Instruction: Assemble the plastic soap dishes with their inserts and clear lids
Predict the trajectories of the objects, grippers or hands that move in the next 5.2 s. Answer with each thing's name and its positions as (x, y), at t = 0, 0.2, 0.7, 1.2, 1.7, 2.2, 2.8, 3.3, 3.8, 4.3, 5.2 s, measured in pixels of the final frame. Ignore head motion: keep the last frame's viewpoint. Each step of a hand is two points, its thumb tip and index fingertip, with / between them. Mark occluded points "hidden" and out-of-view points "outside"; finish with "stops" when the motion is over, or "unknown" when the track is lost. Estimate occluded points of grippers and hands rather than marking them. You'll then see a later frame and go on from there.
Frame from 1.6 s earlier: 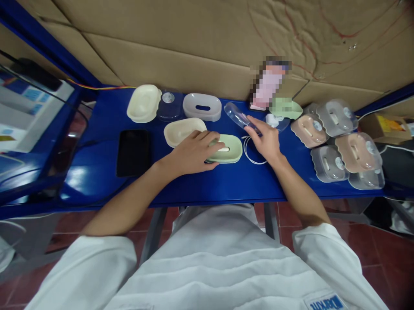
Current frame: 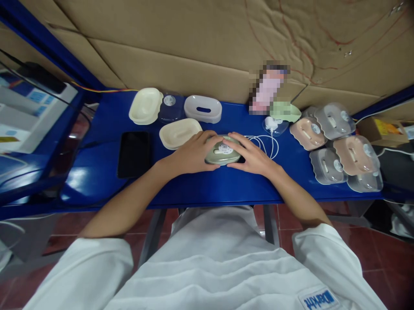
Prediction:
green slotted soap dish insert: (223, 153) (224, 153) (296, 143) (293, 148) (299, 156) stops
green slotted soap dish insert: (285, 112) (285, 112) (285, 112) (285, 112) (285, 109) (290, 98) (291, 100) (233, 129) (233, 115) (203, 145) (205, 151)
cream soap dish base: (180, 133) (180, 133) (180, 133) (180, 133) (180, 133) (180, 133) (180, 133) (180, 133) (180, 133) (171, 142) (201, 163)
clear lid with sticker: (224, 149) (226, 148) (301, 140) (303, 147) (304, 155) stops
clear lid with sticker: (275, 126) (275, 126) (275, 126) (275, 126) (270, 123) (269, 123) (267, 124) (217, 137) (223, 143) (230, 140) (230, 140)
left hand: (216, 165)/(224, 140) (219, 166)/(227, 137) (227, 167)/(238, 151) (225, 165)/(230, 159) (224, 166)/(227, 163) (224, 165)/(225, 163) (228, 163)/(232, 141) (207, 138)/(220, 125) (224, 160)/(230, 154) (184, 146)/(182, 131) (200, 166)/(208, 143)
right hand: (227, 166)/(220, 142) (230, 167)/(222, 144) (291, 157)/(308, 140) (284, 140)/(288, 130) (262, 129)/(275, 110) (288, 114)/(292, 100) (289, 120)/(301, 106) (233, 140)/(231, 128) (239, 131)/(234, 120) (226, 151)/(219, 151) (213, 168)/(207, 159)

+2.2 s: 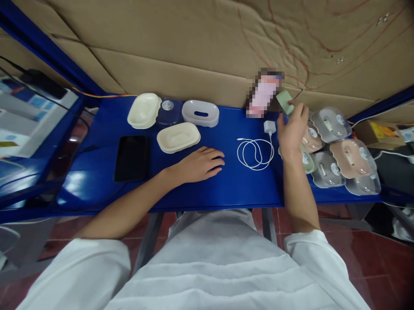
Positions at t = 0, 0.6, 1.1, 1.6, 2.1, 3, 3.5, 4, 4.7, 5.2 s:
green slotted soap dish insert: (285, 102) (285, 104) (228, 132) (229, 119) (198, 148) (200, 155) (203, 155) (204, 140) (210, 142) (210, 145)
cream soap dish base: (179, 138) (179, 138) (179, 138) (179, 138) (168, 145) (198, 166) hidden hidden hidden hidden
clear lid with sticker: (265, 126) (263, 127) (212, 140) (219, 147) (226, 144) (226, 144) (223, 135) (226, 135) (212, 138) (209, 141)
left hand: (221, 168)/(222, 166) (224, 166)/(228, 144) (203, 141)/(216, 128) (220, 163)/(227, 157) (181, 150)/(179, 135) (196, 169)/(205, 146) (203, 169)/(207, 131) (210, 152)/(203, 121) (213, 156)/(213, 128) (205, 159)/(208, 130)
right hand: (284, 117)/(288, 104) (284, 123)/(295, 110) (229, 143)/(227, 131) (235, 134)/(231, 124) (222, 155)/(215, 154) (210, 171)/(204, 162) (220, 152)/(218, 135) (229, 140)/(226, 128) (219, 154)/(208, 142) (243, 142)/(255, 131)

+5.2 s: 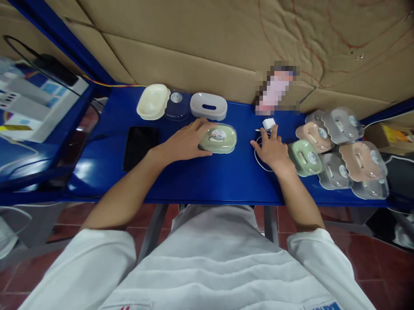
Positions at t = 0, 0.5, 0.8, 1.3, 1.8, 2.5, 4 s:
green slotted soap dish insert: (219, 139) (225, 138) (230, 140) (274, 133) (276, 133) (285, 127) (285, 127)
gray slotted soap dish insert: (208, 106) (208, 106) (208, 106) (208, 106) (208, 106) (208, 104) (228, 156)
clear lid with sticker: (219, 135) (226, 132) (233, 136) (278, 130) (279, 129) (288, 123) (288, 123)
white charger with cable: (265, 143) (241, 166) (241, 166) (241, 166) (241, 166) (239, 157) (238, 116)
left hand: (212, 154)/(217, 125) (225, 156)/(225, 122) (226, 159)/(229, 121) (201, 126)/(198, 101) (203, 133)/(209, 116) (200, 123)/(204, 115) (225, 174)/(222, 176)
right hand: (250, 139)/(262, 128) (240, 147)/(231, 129) (234, 157)/(226, 138) (271, 139)/(282, 127) (268, 145)/(272, 127) (244, 161)/(244, 154) (225, 171)/(230, 172)

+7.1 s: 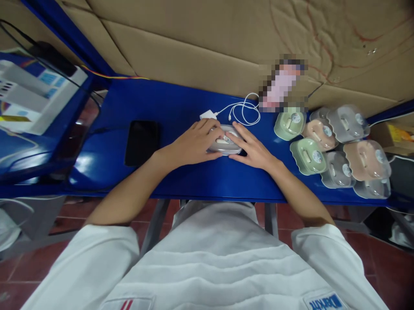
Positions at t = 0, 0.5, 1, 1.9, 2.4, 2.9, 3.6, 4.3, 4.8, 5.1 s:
green slotted soap dish insert: (307, 157) (307, 157) (307, 157) (307, 157) (307, 157) (307, 157) (307, 157) (288, 155) (233, 128) (209, 103)
green slotted soap dish insert: (290, 123) (290, 123) (290, 123) (271, 130) (256, 140) stops
gray slotted soap dish insert: (226, 142) (227, 139) (229, 139) (224, 139) (221, 144) (225, 145) (213, 120) (220, 116) stops
cream soap dish base: hidden hidden hidden hidden hidden hidden (220, 158) (221, 146) (216, 142) (216, 142)
clear lid with sticker: (312, 156) (312, 156) (312, 156) (312, 156) (312, 156) (312, 156) (312, 156) (294, 154) (241, 124) (245, 99)
clear lid with sticker: (293, 120) (293, 120) (293, 120) (274, 125) (269, 122) (271, 116) stops
clear lid with sticker: (226, 138) (227, 136) (228, 135) (225, 135) (221, 124) (213, 121) hidden hidden hidden hidden
cream soap dish base: hidden hidden hidden hidden hidden hidden hidden hidden (229, 147) (212, 121)
left hand: (223, 153)/(224, 138) (228, 152)/(231, 124) (228, 152)/(233, 128) (222, 151)/(228, 129) (223, 136)/(222, 118) (225, 160)/(225, 151) (219, 141)/(226, 136) (224, 158)/(236, 143) (235, 152)/(224, 98) (220, 122)/(190, 78)
right hand: (231, 157)/(226, 133) (232, 153)/(226, 130) (233, 154)/(229, 133) (257, 136)/(269, 128) (268, 132)/(262, 130) (249, 147)/(248, 135) (263, 146)/(256, 131) (288, 167)/(304, 148) (241, 148)/(242, 110) (239, 109)/(246, 93)

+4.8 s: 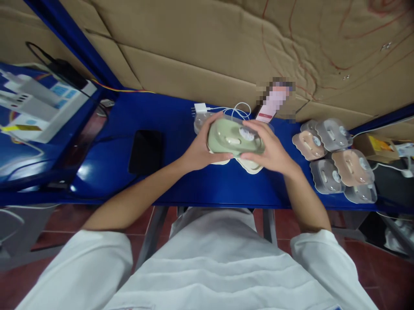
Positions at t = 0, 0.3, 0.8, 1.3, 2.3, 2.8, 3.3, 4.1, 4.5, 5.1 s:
green slotted soap dish insert: (233, 139) (211, 117) (220, 126) (216, 120) (223, 111) stops
clear lid with sticker: (239, 134) (241, 112) hidden hidden (247, 123) stops
cream soap dish base: (230, 155) (215, 133) (215, 140) (221, 135) (201, 103) stops
gray slotted soap dish insert: (326, 177) (326, 177) (326, 177) (326, 177) (326, 177) (308, 175) (259, 154) (213, 115) (211, 118) (228, 98)
clear lid with sticker: (331, 177) (331, 177) (331, 177) (331, 177) (331, 177) (312, 174) (265, 151) (245, 108) (246, 118) (246, 118)
cream soap dish base: hidden hidden hidden hidden hidden hidden hidden (213, 116) (211, 129) (214, 122)
left hand: (234, 159)/(224, 112) (220, 133)/(195, 95) (225, 144)/(210, 102) (214, 133)/(202, 100) (210, 125)/(194, 98) (227, 149)/(228, 128) (240, 186)/(240, 129) (215, 126)/(196, 94) (212, 126)/(199, 95) (212, 125)/(203, 103)
right hand: (239, 156)/(239, 122) (236, 121)/(242, 107) (230, 143)/(218, 130) (226, 133)/(217, 128) (305, 162)/(311, 149) (299, 182)/(322, 174) (261, 173)/(275, 154) (244, 101)/(236, 97) (223, 123)/(216, 124) (240, 105)/(232, 103)

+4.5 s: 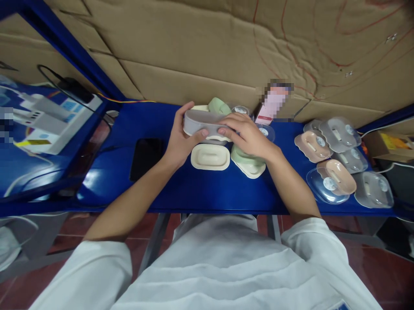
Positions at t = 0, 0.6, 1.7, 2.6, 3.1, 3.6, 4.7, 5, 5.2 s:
gray slotted soap dish insert: (207, 125) (225, 103) (239, 114) stops
cream soap dish base: (208, 135) (212, 128) (226, 97) (239, 104) stops
pink slotted soap dish insert: (338, 177) (338, 177) (338, 177) (338, 177) (338, 177) (338, 177) (246, 143) stops
clear lid with sticker: (326, 186) (326, 186) (326, 186) (321, 181) (289, 134) (243, 102) stops
cream soap dish base: hidden hidden hidden hidden hidden hidden (235, 160) (218, 150) (215, 153)
left hand: (207, 133)/(195, 102) (209, 132)/(200, 109) (200, 128)/(198, 99) (237, 175)/(243, 164) (243, 193)/(252, 183) (239, 191)/(246, 189) (237, 174)/(231, 129) (219, 167)/(218, 138) (211, 166)/(211, 145)
right hand: (218, 130)/(212, 130) (236, 110)/(230, 108) (236, 104)/(232, 104) (314, 191)/(335, 174) (282, 149)/(299, 121) (272, 123)/(279, 102) (255, 155)/(252, 150) (251, 151)/(248, 142) (259, 148)/(254, 139)

